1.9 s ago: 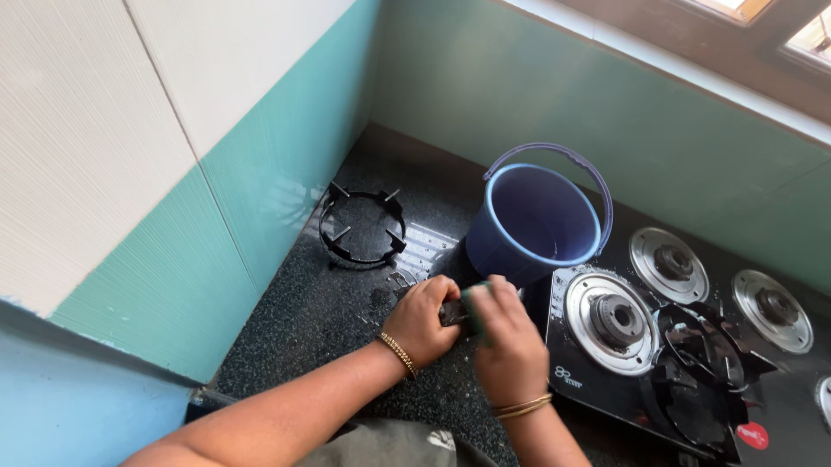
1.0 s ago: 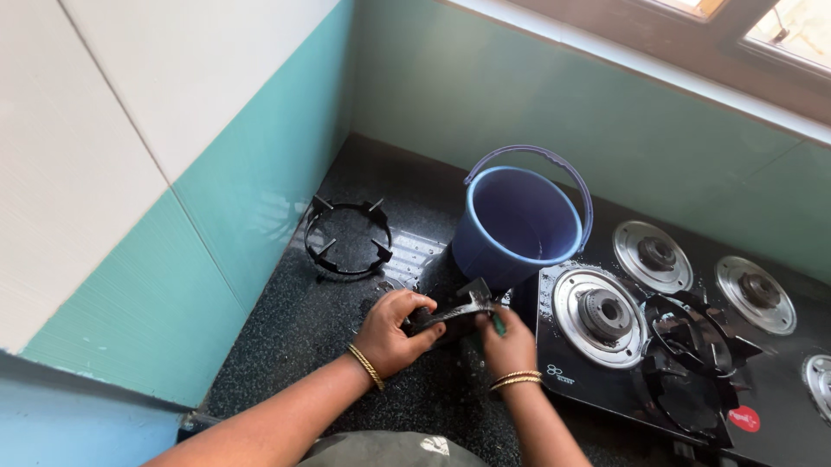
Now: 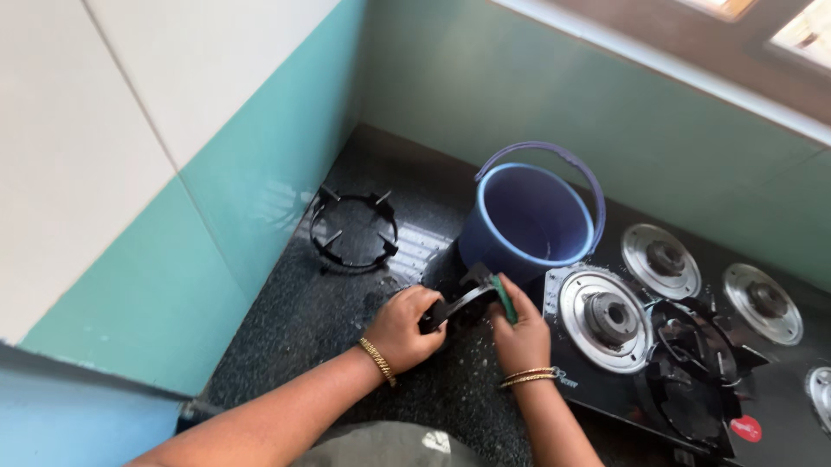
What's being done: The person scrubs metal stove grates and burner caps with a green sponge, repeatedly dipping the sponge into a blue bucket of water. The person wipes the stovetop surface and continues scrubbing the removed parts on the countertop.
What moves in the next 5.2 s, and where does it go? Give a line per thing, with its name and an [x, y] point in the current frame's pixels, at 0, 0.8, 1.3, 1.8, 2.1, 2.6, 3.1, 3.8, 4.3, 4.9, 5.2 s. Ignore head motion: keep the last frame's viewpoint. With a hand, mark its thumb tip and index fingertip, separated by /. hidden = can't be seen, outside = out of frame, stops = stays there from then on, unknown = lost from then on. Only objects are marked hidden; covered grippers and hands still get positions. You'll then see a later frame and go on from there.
black metal stove grate: [461, 307] [463, 314] [452, 311] [456, 310] [459, 306] [470, 293] [447, 321] [443, 307] [455, 297] [479, 294] [470, 291]
green sponge: [504, 301] [488, 296] [472, 304] [499, 308] [491, 334] [440, 350] [460, 337] [449, 337] [448, 345] [445, 356] [436, 355]
left hand: [441, 325]/[436, 311] [447, 322]/[450, 303] [442, 317]/[439, 307] [436, 316]/[432, 305] [450, 309]/[449, 291] [469, 297]/[465, 282] [460, 301]/[447, 281] [441, 298]/[426, 282] [433, 320]/[431, 333] [480, 290]/[459, 307] [478, 274]/[461, 286]
right hand: [493, 309]/[499, 281] [496, 315]/[481, 278] [496, 325]/[482, 291] [490, 316]/[499, 287] [498, 334]/[490, 309] [451, 367]/[433, 349] [461, 349]/[457, 321] [463, 351]/[443, 333] [452, 352]/[433, 331] [436, 361]/[430, 341] [440, 364]/[430, 340]

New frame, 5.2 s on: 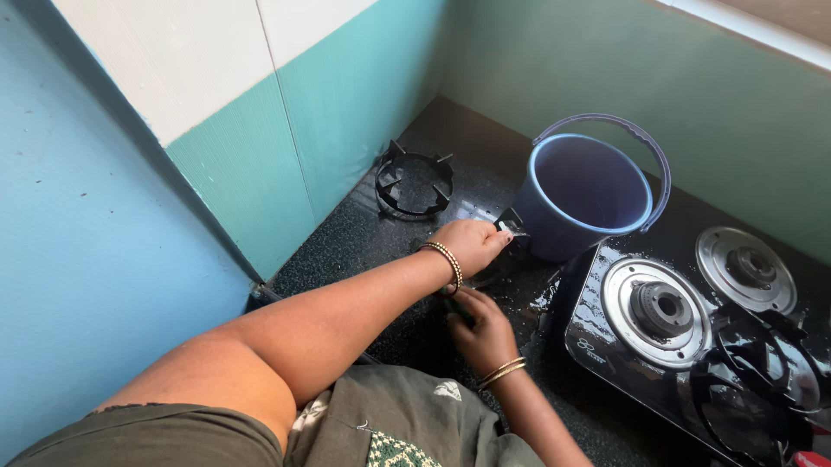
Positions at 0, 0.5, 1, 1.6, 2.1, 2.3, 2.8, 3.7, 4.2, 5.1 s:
black metal stove grate: [500, 253] [492, 259] [509, 262] [489, 260] [502, 245] [503, 243] [515, 239] [500, 241] [499, 243] [493, 252]
green sponge: [456, 307] [458, 289] hidden hidden hidden hidden hidden hidden hidden [458, 289]
left hand: [509, 235]/[493, 248] [516, 226]/[498, 246] [516, 256]/[497, 262] [479, 269]/[457, 290] [504, 238]/[483, 258] [505, 234]/[483, 257] [521, 235]/[502, 248] [521, 219]/[497, 238] [509, 238]/[483, 238] [526, 225]/[499, 215]
right hand: [458, 317]/[452, 292] [475, 302]/[464, 287] [475, 305]/[470, 298] [453, 307]/[456, 291] [462, 302]/[458, 288] [459, 304]/[458, 288] [479, 291]/[478, 279] [480, 297]/[468, 280] [484, 299]/[471, 283] [454, 297]/[448, 278]

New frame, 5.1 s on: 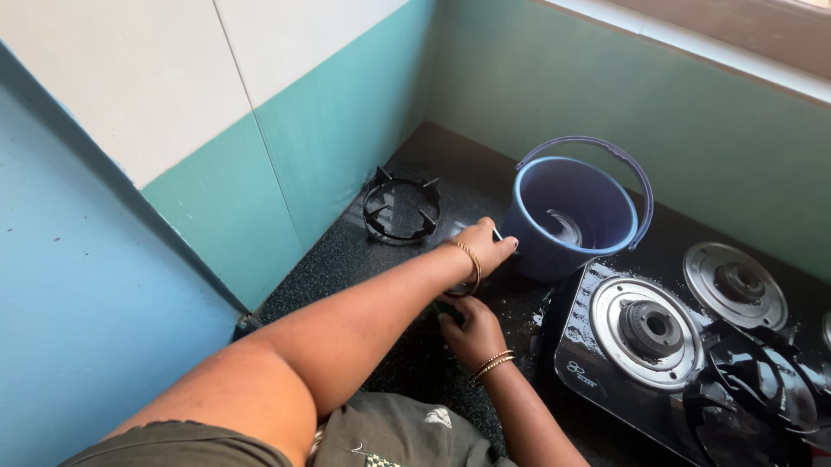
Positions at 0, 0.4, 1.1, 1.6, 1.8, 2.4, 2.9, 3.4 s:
black metal stove grate: [483, 270] [483, 276] [460, 267] [466, 266] [464, 265] [471, 261] [457, 249] [475, 255]
left hand: [514, 243]/[488, 234] [516, 247]/[491, 238] [506, 223]/[481, 238] [491, 232]/[466, 233] [492, 229]/[470, 236] [490, 225]/[470, 233] [442, 300]/[442, 240] [477, 252]/[467, 234]
right hand: [446, 317]/[439, 297] [466, 309]/[455, 296] [468, 310]/[459, 301] [418, 296]/[414, 287] [444, 310]/[434, 297] [454, 303]/[442, 287] [446, 307]/[441, 296] [433, 311]/[433, 293]

